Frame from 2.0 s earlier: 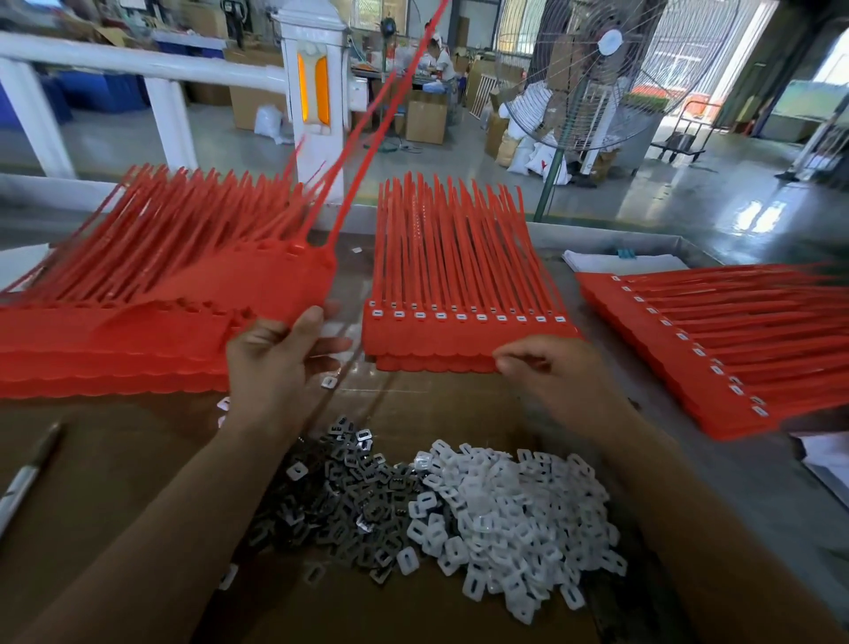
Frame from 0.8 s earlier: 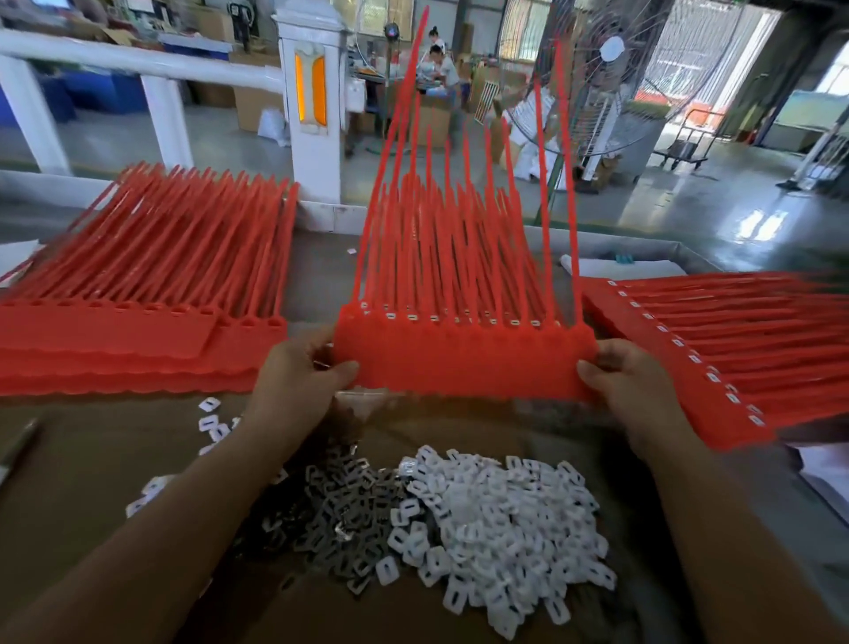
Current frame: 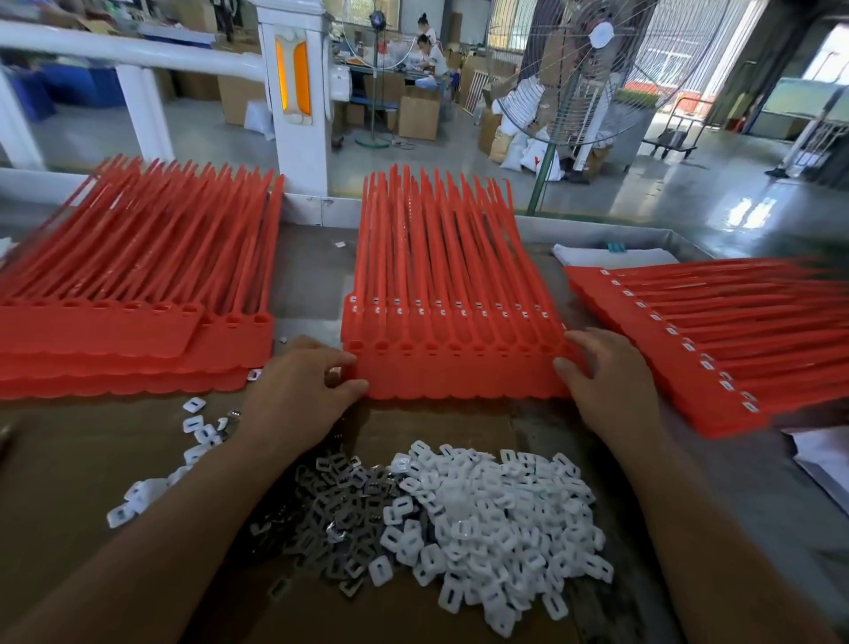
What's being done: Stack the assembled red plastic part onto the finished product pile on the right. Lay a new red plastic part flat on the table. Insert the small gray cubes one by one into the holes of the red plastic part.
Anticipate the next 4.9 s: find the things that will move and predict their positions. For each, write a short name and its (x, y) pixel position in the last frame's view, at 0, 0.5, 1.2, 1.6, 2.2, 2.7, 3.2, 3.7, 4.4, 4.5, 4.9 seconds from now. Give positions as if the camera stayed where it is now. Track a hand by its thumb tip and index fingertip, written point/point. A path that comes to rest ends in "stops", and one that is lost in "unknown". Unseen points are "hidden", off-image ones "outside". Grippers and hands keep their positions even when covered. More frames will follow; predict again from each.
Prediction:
small gray metal insert: hidden hidden hidden hidden hidden hidden (373, 455) (377, 472) (379, 356) (367, 355) (359, 359)
left hand: (363, 374)/(352, 346) (395, 403)/(412, 373) (395, 402)/(413, 373) (396, 402)/(414, 374) (367, 395)/(409, 376) (383, 401)/(415, 382) (399, 412)/(417, 400) (369, 415)/(409, 382) (370, 413)/(409, 384) (373, 412)/(411, 383) (374, 415)/(409, 392)
right hand: (556, 360)/(565, 330) (532, 378)/(534, 351) (433, 445)/(418, 434) (431, 433)/(442, 437) (441, 427)/(436, 429) (347, 490)/(341, 473) (367, 453)/(367, 456) (361, 486)/(348, 463) (381, 350)/(374, 362) (376, 348)/(372, 362) (364, 349)/(362, 364)

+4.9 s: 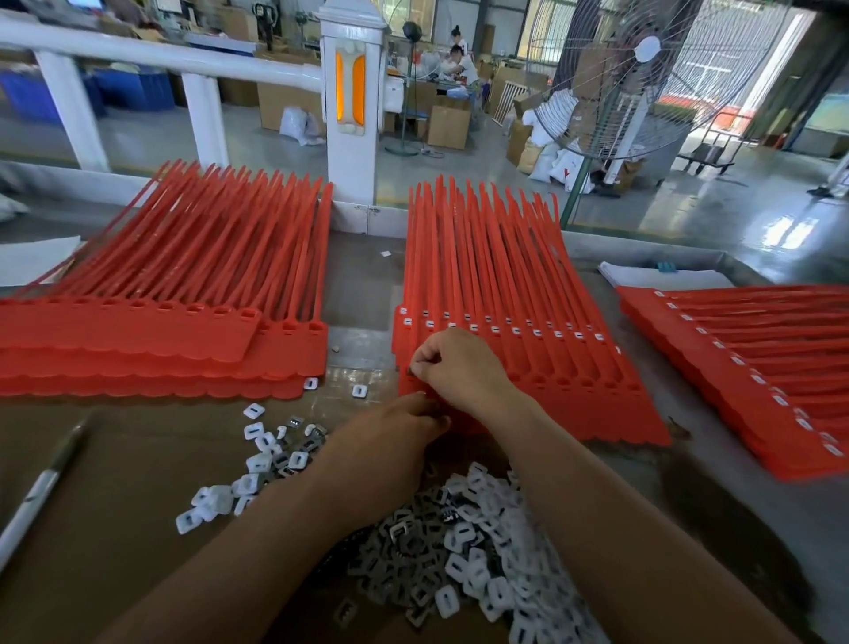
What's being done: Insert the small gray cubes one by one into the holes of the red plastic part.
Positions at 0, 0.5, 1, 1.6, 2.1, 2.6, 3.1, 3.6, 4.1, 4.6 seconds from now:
small gray metal insert: hidden hidden hidden hidden (436, 443) (452, 366) (436, 373) stops
left hand: (431, 431)/(464, 408) (428, 436)/(462, 409) (416, 429)/(460, 418) (415, 427)/(452, 422) (404, 433)/(459, 417) (410, 423)/(460, 397) (413, 422)/(463, 395) (417, 421)/(464, 396) (415, 425)/(462, 395) (424, 429)/(460, 404)
right hand: (417, 360)/(414, 375) (408, 364)/(408, 354) (430, 442)/(420, 442) (424, 458)/(415, 440) (437, 441)/(425, 444) (452, 359)/(447, 369) (439, 368)/(433, 373) (444, 363)/(432, 358) (417, 502)/(397, 475) (406, 497)/(400, 493)

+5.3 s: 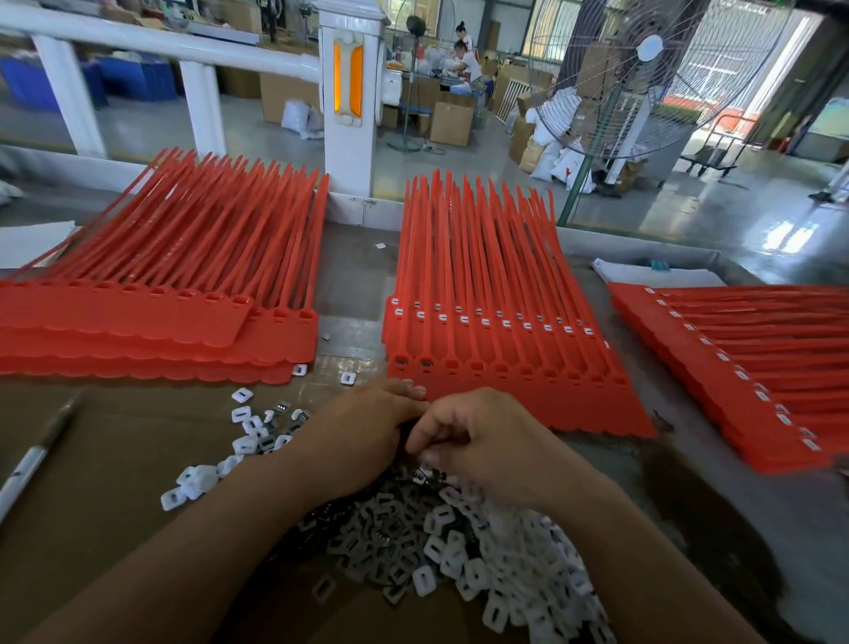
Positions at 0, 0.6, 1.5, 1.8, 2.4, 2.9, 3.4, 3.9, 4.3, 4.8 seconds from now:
small gray metal insert: (414, 455) (440, 413) (451, 360) stops
small gray metal insert: hidden hidden hidden hidden hidden hidden (401, 437) (480, 363) stops
left hand: (410, 416)/(453, 405) (393, 411)/(448, 384) (405, 402)/(450, 382) (407, 402)/(449, 381) (400, 399)/(447, 379) (408, 408)/(449, 392) (406, 424)/(435, 422) (396, 404)/(443, 382) (401, 399)/(446, 377) (403, 398)/(448, 378)
right hand: (417, 453)/(398, 449) (441, 415)/(427, 410) (452, 356)/(444, 349) (474, 361)/(447, 351) (460, 375)/(445, 357) (388, 467)/(377, 444) (392, 438)/(391, 439) (476, 364)/(475, 363) (481, 359)/(468, 357) (472, 365)/(472, 356)

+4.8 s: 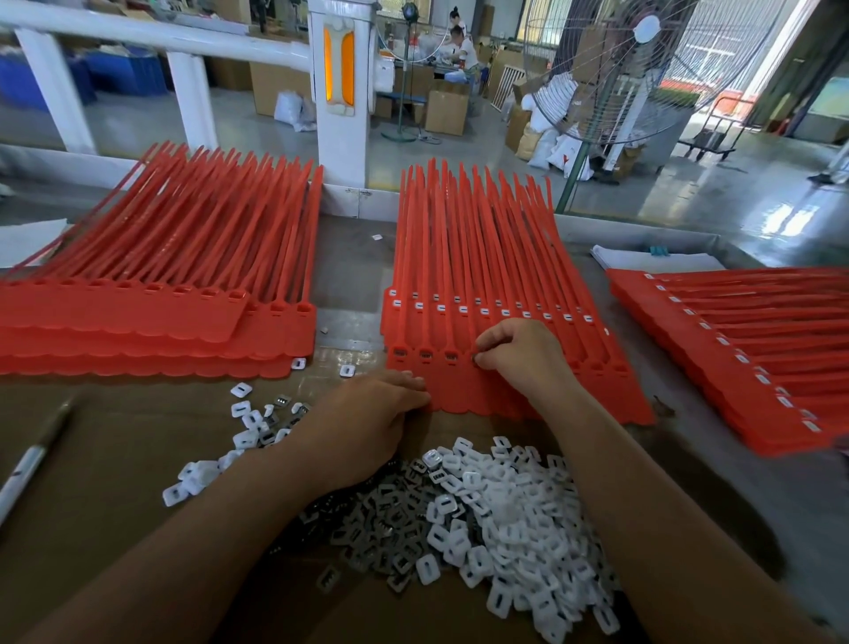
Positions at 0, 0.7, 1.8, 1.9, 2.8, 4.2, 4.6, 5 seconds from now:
small gray metal insert: hidden hidden hidden (404, 434) (523, 348) (503, 352) stops
left hand: (402, 389)/(447, 368) (397, 391)/(444, 368) (392, 403)/(441, 396) (402, 410)/(436, 411) (389, 393)/(440, 363) (392, 391)/(442, 363) (392, 391)/(441, 363) (396, 397)/(448, 371)
right hand: (471, 355)/(471, 346) (475, 351)/(469, 342) (403, 452)/(401, 441) (401, 439)/(396, 430) (525, 343)/(523, 340) (508, 344)/(497, 340) (473, 362)/(473, 370) (410, 456)/(399, 445)

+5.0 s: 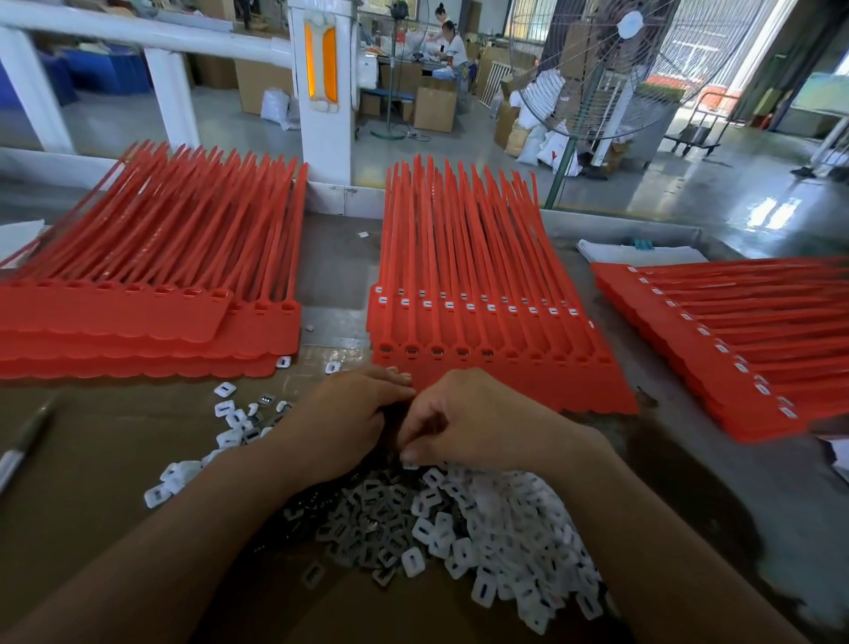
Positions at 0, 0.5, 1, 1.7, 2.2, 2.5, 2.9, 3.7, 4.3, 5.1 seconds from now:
small gray metal insert: hidden hidden hidden (430, 369) (437, 390) (444, 392) (452, 407) (460, 400) (525, 343) (511, 352)
left hand: (381, 394)/(433, 367) (380, 401)/(431, 386) (381, 396)/(433, 374) (376, 392)/(428, 363) stops
right hand: (395, 453)/(384, 442) (386, 463)/(381, 452) (382, 476)/(374, 451) (427, 370)/(422, 377) (427, 388)/(429, 397) (432, 390)/(441, 403) (447, 410)/(443, 407) (450, 400)/(453, 403) (529, 335)/(517, 341) (512, 346)/(506, 354)

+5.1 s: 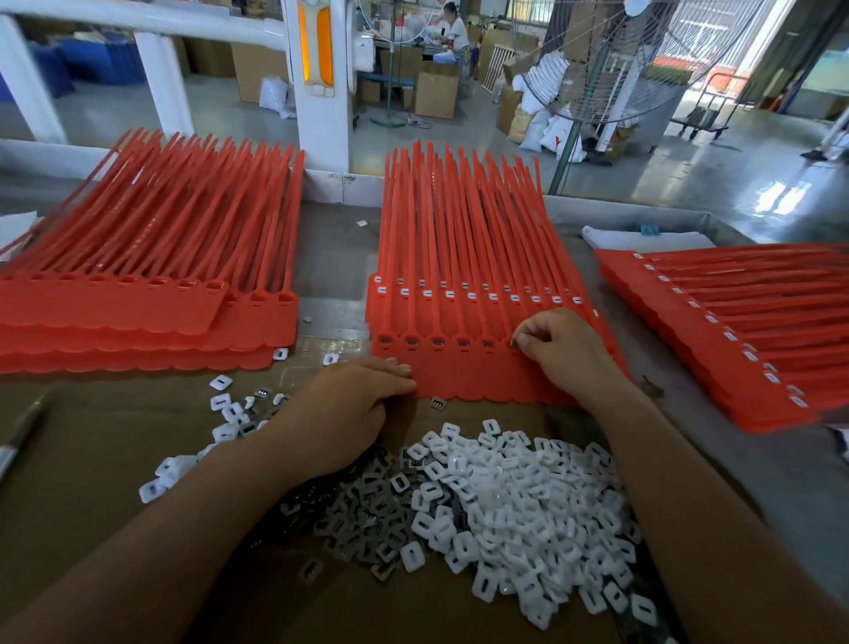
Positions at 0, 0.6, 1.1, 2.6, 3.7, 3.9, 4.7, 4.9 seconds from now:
small gray metal insert: (436, 402) (436, 402) (436, 402) (476, 352) (535, 343) (535, 344) (541, 343) (544, 343)
right hand: (514, 335)/(508, 343) (512, 337)/(509, 336) (469, 353)/(466, 354) (471, 353)/(466, 351) (558, 342)/(527, 332) (560, 346)/(527, 336) (435, 404)/(418, 395) (394, 452)/(375, 429)

